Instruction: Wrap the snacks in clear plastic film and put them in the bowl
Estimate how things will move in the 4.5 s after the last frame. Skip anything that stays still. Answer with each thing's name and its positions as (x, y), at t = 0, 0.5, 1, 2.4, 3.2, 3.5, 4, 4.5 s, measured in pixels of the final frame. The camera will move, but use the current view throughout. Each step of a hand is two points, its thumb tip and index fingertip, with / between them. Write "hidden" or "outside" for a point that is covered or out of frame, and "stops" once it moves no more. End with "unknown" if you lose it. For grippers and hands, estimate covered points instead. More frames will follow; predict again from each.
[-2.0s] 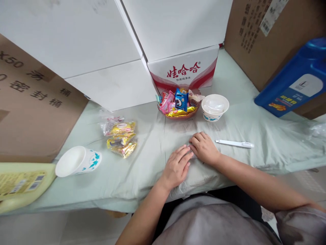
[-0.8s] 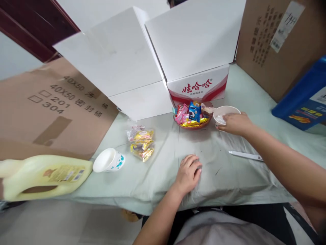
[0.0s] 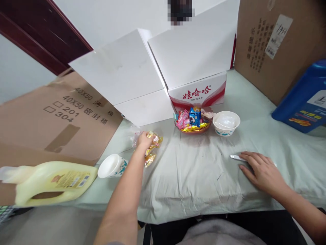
cake in golden wrapper: (152, 139) (201, 167) (197, 168) (212, 160) (209, 161) (213, 145) (186, 124) (184, 118)
clear plastic film: (154, 138) (202, 166) (199, 163) (206, 166) (216, 187) (216, 182) (215, 175) (215, 178)
white utility knife: (246, 159) (244, 162) (224, 154) (252, 153) stops
left hand: (156, 137)/(153, 135) (199, 185)/(201, 183) (194, 175)/(187, 160) (208, 197)/(210, 180) (201, 192)/(203, 173) (201, 196)/(201, 171) (202, 197)/(202, 174) (204, 197)/(203, 173)
right hand: (241, 166)/(239, 157) (245, 164)/(236, 159) (220, 160)/(212, 156) (236, 174)/(227, 174) (215, 169)/(209, 154) (218, 149)/(215, 139) (189, 119)/(182, 116) (208, 165)/(206, 150)

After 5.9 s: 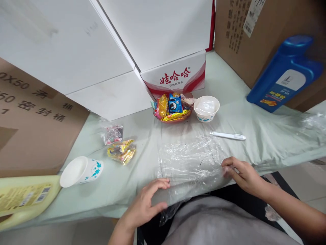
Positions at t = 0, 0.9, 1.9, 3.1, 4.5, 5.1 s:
clear plastic film: (191, 167) (186, 157) (186, 156) (191, 158) (197, 162) (192, 154)
left hand: (167, 207)/(169, 191) (157, 162)/(154, 159) (172, 165)/(169, 151) (163, 157)/(161, 157) (197, 188)/(206, 182) (193, 178)/(197, 168)
right hand: (226, 166)/(223, 168) (210, 139)/(211, 140) (198, 170)/(194, 149) (218, 150)/(217, 148) (215, 181)/(211, 188) (184, 144)/(184, 142)

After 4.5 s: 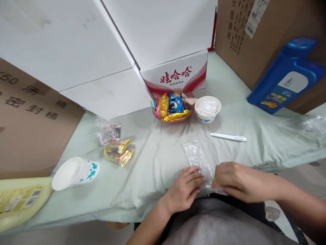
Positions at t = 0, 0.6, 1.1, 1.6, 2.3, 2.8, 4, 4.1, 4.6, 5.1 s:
clear plastic film: (199, 163) (193, 155) (196, 155) (197, 153) (193, 150) (187, 150) (208, 107) stops
bunch of yellow snack bars: (117, 148) (117, 148) (117, 148) (117, 148) (117, 148) (117, 148) (117, 148) (122, 148) (153, 138) (188, 150)
clear plastic film: (119, 149) (119, 149) (119, 149) (119, 149) (119, 149) (119, 149) (119, 149) (126, 148) (163, 142) (189, 151)
white utility knife: (229, 137) (229, 137) (229, 137) (229, 137) (229, 137) (229, 137) (229, 137) (221, 137) (224, 136) (229, 136)
left hand: (198, 190)/(207, 184) (194, 180)/(199, 170) (191, 167)/(194, 161) (189, 169)/(195, 169) (187, 167)/(195, 157) (186, 165)/(192, 159) (139, 154)/(136, 146) (128, 150)/(123, 142) (136, 141)/(137, 143) (178, 156)/(179, 149)
right hand: (218, 184)/(213, 191) (184, 145)/(185, 143) (186, 141)/(185, 138) (204, 176)/(197, 173) (191, 143)/(191, 143) (188, 161)/(183, 148) (220, 128)/(218, 123) (223, 138)/(221, 132) (224, 141)/(221, 134) (203, 156)/(195, 151)

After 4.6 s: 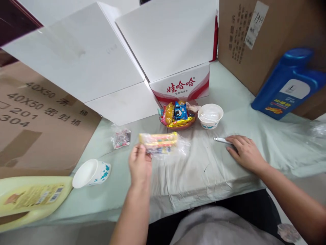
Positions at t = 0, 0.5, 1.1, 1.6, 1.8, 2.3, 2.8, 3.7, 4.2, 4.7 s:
bunch of yellow snack bars: (159, 143) (192, 155) (193, 155) (191, 155) (191, 155) (194, 156) (181, 166) (173, 103) stops
clear plastic film: (168, 147) (193, 156) (197, 156) (190, 147) (188, 146) (197, 176) (194, 173) (189, 172) (189, 169) (187, 164)
white utility knife: (227, 142) (232, 142) (237, 143) (244, 146) stops
left hand: (144, 146)/(145, 147) (183, 160)/(183, 154) (162, 160)/(160, 160) (176, 156)/(175, 148) (170, 161)/(173, 160) (188, 169)/(193, 160) (177, 174)/(181, 159) (174, 99)/(174, 100) (167, 93)/(169, 94) (168, 158)/(168, 150)
right hand: (228, 146)/(225, 140) (206, 161)/(198, 156) (238, 146)/(233, 144) (202, 154)/(201, 143) (208, 158)/(202, 153) (208, 154)/(199, 150) (208, 151)/(199, 145) (206, 152)/(198, 147) (206, 152)/(198, 146) (203, 153)/(198, 143)

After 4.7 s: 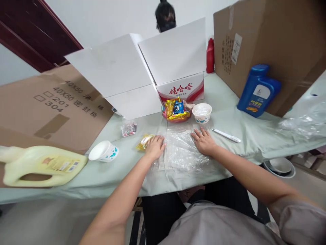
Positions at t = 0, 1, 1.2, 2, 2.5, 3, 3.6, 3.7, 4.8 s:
clear plastic film: (181, 150) (185, 151) (185, 150) (184, 152) (186, 151) stops
left hand: (166, 144)/(166, 138) (165, 160)/(166, 158) (171, 177)/(173, 168) (165, 153)/(160, 145) (167, 150)/(165, 150) (160, 144)/(158, 143) (164, 147)/(165, 145) (167, 150)/(167, 146) (165, 150)/(164, 150)
right hand: (195, 141)/(192, 134) (210, 160)/(205, 160) (209, 166)/(204, 157) (207, 139)/(206, 140) (207, 143)/(208, 142) (208, 144)/(210, 143) (207, 144)/(209, 143) (207, 144)/(209, 143) (209, 137)/(208, 138)

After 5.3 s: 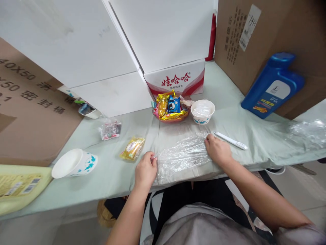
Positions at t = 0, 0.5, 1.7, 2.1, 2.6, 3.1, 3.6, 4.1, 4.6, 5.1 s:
clear plastic film: (182, 157) (187, 155) (194, 165) (195, 155) (192, 154) (191, 158) (200, 167) (190, 155) (190, 155) (189, 149)
left hand: (154, 158)/(154, 156) (185, 169)/(186, 155) (164, 178)/(169, 176) (165, 160)/(164, 159) (166, 161)/(161, 150) (183, 172)/(181, 162) (186, 176)/(196, 172) (180, 177)/(186, 178) (177, 166)/(180, 163) (194, 171)/(197, 164)
right hand: (207, 140)/(209, 141) (213, 142)/(215, 142) (230, 172)/(225, 170) (226, 148)/(225, 148) (214, 152)/(215, 140) (222, 168)/(217, 156) (225, 197)/(218, 201) (183, 140)/(180, 138) (182, 140)/(182, 138) (186, 133)/(186, 131)

